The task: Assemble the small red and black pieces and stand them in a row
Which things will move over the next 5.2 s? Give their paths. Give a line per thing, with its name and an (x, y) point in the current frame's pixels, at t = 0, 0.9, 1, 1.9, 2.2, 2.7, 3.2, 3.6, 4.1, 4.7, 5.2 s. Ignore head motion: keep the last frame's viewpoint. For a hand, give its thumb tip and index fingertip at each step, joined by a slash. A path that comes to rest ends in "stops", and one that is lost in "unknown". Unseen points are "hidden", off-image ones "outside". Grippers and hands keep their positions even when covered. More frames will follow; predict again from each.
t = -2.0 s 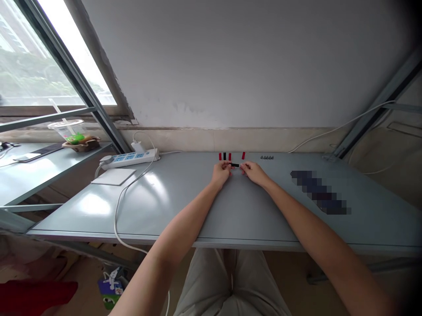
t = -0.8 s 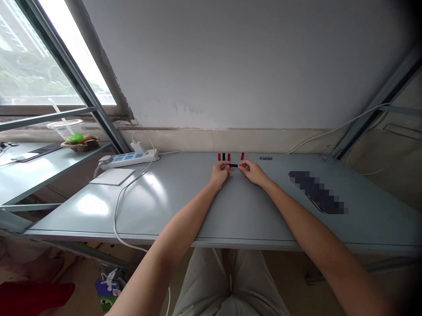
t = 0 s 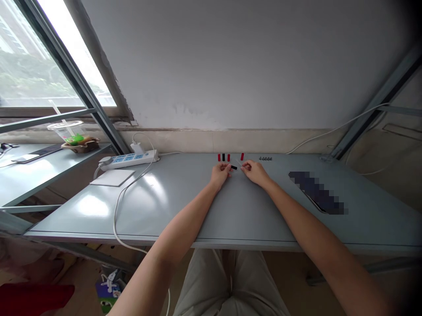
small black cylindrical piece: (234, 168) (236, 168) (240, 162) (242, 158) stops
small red cylindrical piece: (229, 157) (229, 157) (229, 157) (229, 157) (229, 157) (229, 157) (229, 157) (230, 159) (232, 162) (234, 165) (233, 166)
left hand: (232, 165)/(231, 167) (236, 168)/(234, 169) (234, 166)/(233, 168) (234, 169)/(234, 171) (234, 169)/(234, 171) (234, 169)/(234, 171) (230, 168)/(232, 166) (229, 166)/(227, 148) (229, 162)/(232, 161) stops

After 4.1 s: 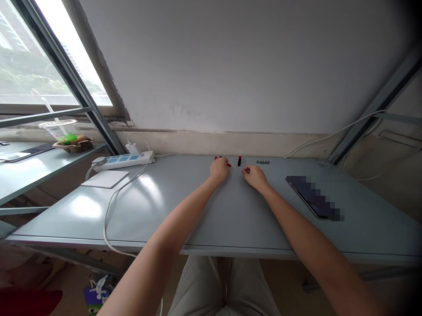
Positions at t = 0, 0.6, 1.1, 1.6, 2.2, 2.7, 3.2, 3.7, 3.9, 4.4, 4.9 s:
small red cylindrical piece: (229, 165) (231, 169) (230, 169) (229, 167) (225, 167) (229, 171) (238, 165) stops
left hand: (226, 165)/(229, 165) (227, 169)/(230, 168) (226, 168)/(228, 167) (232, 168)/(231, 167) (230, 168)/(229, 169) (232, 175)/(232, 174) (238, 168)/(238, 167) (239, 168)/(238, 167) (239, 168)/(239, 167) (224, 169)/(220, 150) (221, 163)/(224, 161)
right hand: (243, 171)/(243, 173) (237, 168)/(237, 174) (235, 173)/(235, 170) (235, 170)/(234, 169) (241, 170)/(241, 168) stops

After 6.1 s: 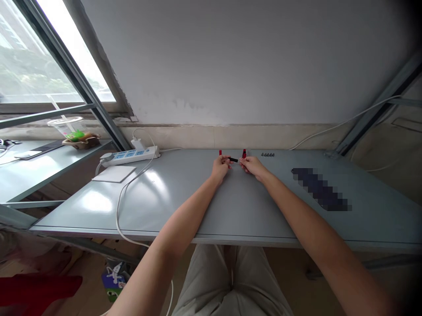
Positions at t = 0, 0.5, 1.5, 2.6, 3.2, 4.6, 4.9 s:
small black cylindrical piece: (234, 160) (234, 160) (232, 160) (238, 161) (242, 159) stops
left hand: (229, 160)/(231, 157) (229, 160)/(232, 158) (228, 158)/(229, 159) (241, 166)/(239, 165) (245, 164)/(244, 164) (219, 157)/(223, 156) (219, 161)/(223, 159)
right hand: (239, 158)/(241, 165) (238, 159)/(239, 166) (239, 164)/(238, 164) (250, 165)/(250, 165) stops

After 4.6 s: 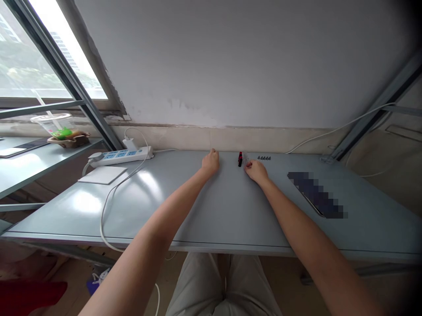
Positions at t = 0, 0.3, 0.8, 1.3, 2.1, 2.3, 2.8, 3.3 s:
small red cylindrical piece: hidden (217, 162) (228, 163) (227, 162) (229, 165) (227, 164) (236, 166) (240, 166)
left hand: (214, 160)/(219, 159) (215, 164)/(219, 161) (224, 162)/(229, 162) (224, 162)/(229, 161) (230, 166)/(230, 164) (229, 164)/(228, 164) (240, 170)/(238, 170) (241, 170)/(239, 171)
right hand: (245, 168)/(246, 167) (246, 168)/(246, 168) (235, 161)/(236, 170) (234, 160)/(234, 166) (237, 171)/(236, 169) (245, 173)/(243, 171) (247, 171)/(248, 171) (245, 172)/(247, 172)

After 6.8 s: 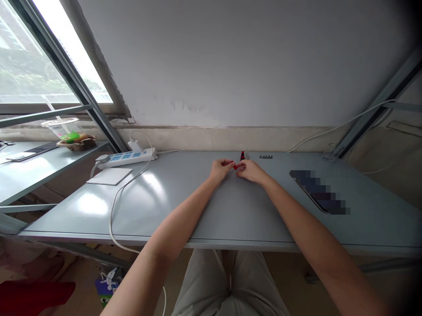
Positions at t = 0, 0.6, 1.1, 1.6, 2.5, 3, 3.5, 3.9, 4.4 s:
small red cylindrical piece: (235, 166) (219, 156) (215, 157) stops
left hand: (235, 163)/(234, 165) (221, 160)/(220, 160) (216, 162)/(214, 162) (223, 158)/(219, 147) (234, 164)/(233, 164) stops
right hand: (238, 175)/(236, 169) (244, 170)/(241, 167) (253, 166)/(254, 168) (247, 165)/(252, 164) (246, 165)/(249, 165) stops

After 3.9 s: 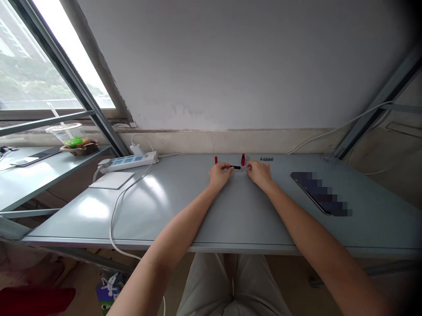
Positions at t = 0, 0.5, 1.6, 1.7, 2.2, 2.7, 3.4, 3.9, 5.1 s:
small black cylindrical piece: (237, 168) (239, 168) (237, 169) (237, 169) (234, 166) (226, 161) (222, 161) stops
left hand: (233, 168)/(231, 168) (235, 169)/(233, 169) (234, 170)/(233, 170) (235, 170)/(233, 170) (223, 160)/(223, 160) (207, 157)/(209, 158) (208, 158)/(210, 158) (211, 158)/(212, 158) (242, 164)/(243, 163)
right hand: (248, 170)/(247, 168) (249, 169)/(247, 168) (241, 171)/(239, 169) (241, 172)/(239, 169) (236, 172)/(236, 171) (225, 167)/(226, 166) (222, 166)/(222, 165) (233, 166)/(233, 164) (248, 172)/(245, 167)

